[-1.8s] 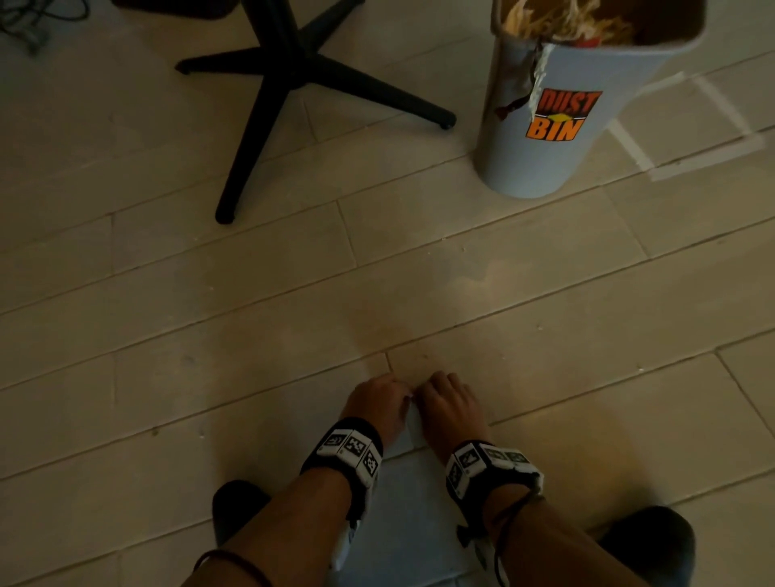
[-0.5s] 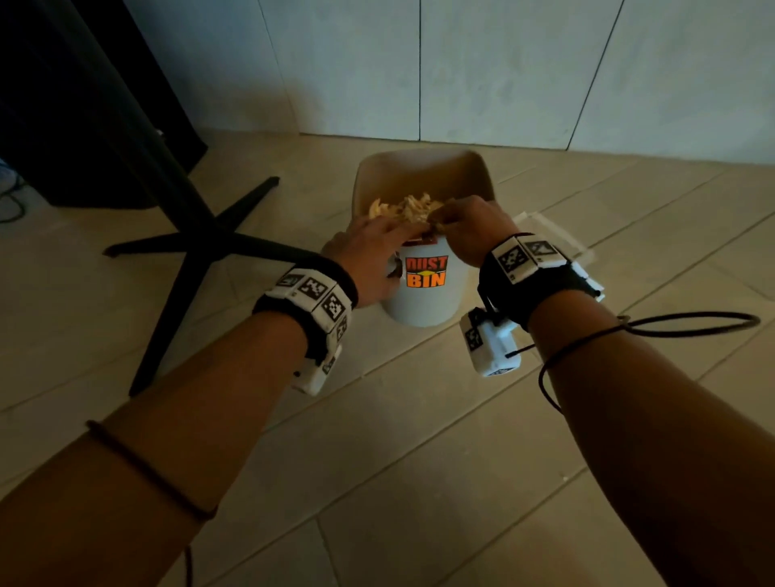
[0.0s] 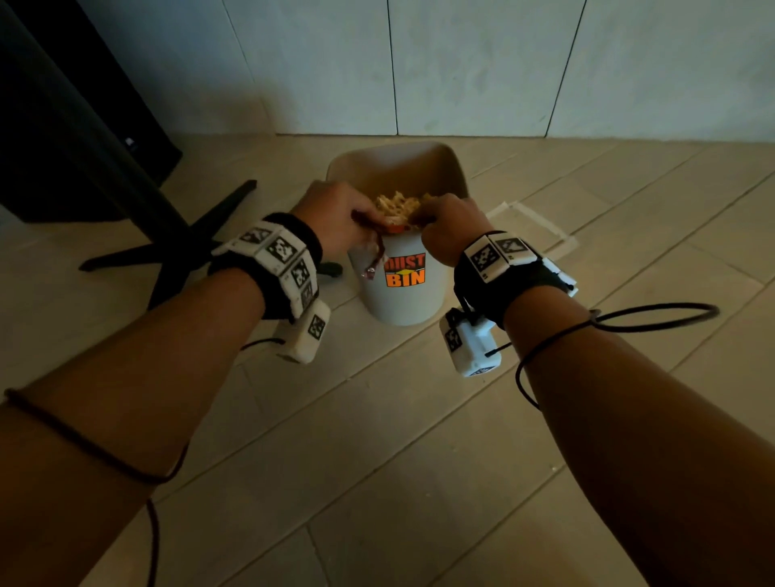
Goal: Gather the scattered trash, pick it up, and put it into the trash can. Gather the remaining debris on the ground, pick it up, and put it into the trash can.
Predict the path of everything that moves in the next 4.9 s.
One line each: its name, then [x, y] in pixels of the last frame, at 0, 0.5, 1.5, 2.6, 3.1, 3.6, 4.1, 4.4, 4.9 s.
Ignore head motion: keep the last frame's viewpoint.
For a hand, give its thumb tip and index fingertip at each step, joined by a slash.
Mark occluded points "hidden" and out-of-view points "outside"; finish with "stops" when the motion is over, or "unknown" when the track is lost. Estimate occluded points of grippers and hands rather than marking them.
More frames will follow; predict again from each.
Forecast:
torn brown and white wrapper: [377, 251] [406, 205] hidden hidden hidden hidden hidden hidden hidden
left hand: [377, 234]/[390, 217] [383, 202]/[400, 188] [316, 454]/[306, 420] [383, 438]/[382, 405] [359, 552]/[337, 505] [351, 572]/[336, 526] [373, 531]/[365, 479] [314, 561]/[324, 519] [340, 530]/[354, 502]
right hand: [433, 227]/[409, 220] [424, 202]/[413, 196] [451, 363]/[462, 342] [425, 510]/[431, 467] [404, 537]/[403, 491] [393, 504]/[377, 447] [394, 538]/[390, 506] [406, 529]/[396, 495] [398, 497]/[388, 483]

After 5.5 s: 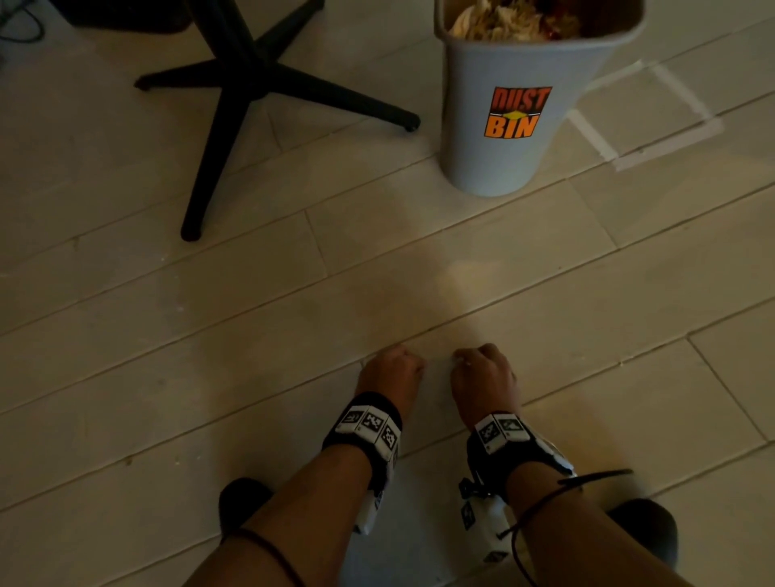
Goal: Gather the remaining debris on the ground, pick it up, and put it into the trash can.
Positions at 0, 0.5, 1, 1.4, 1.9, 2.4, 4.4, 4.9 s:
left hand: [419, 366]/[425, 365] [418, 358]/[418, 355] [482, 71]/[482, 65] outside [457, 25]/outside [397, 250]/[402, 237] unknown
right hand: [459, 363]/[455, 354] [457, 370]/[454, 362] [499, 253]/[492, 245] outside outside [585, 26]/[590, 68] unknown

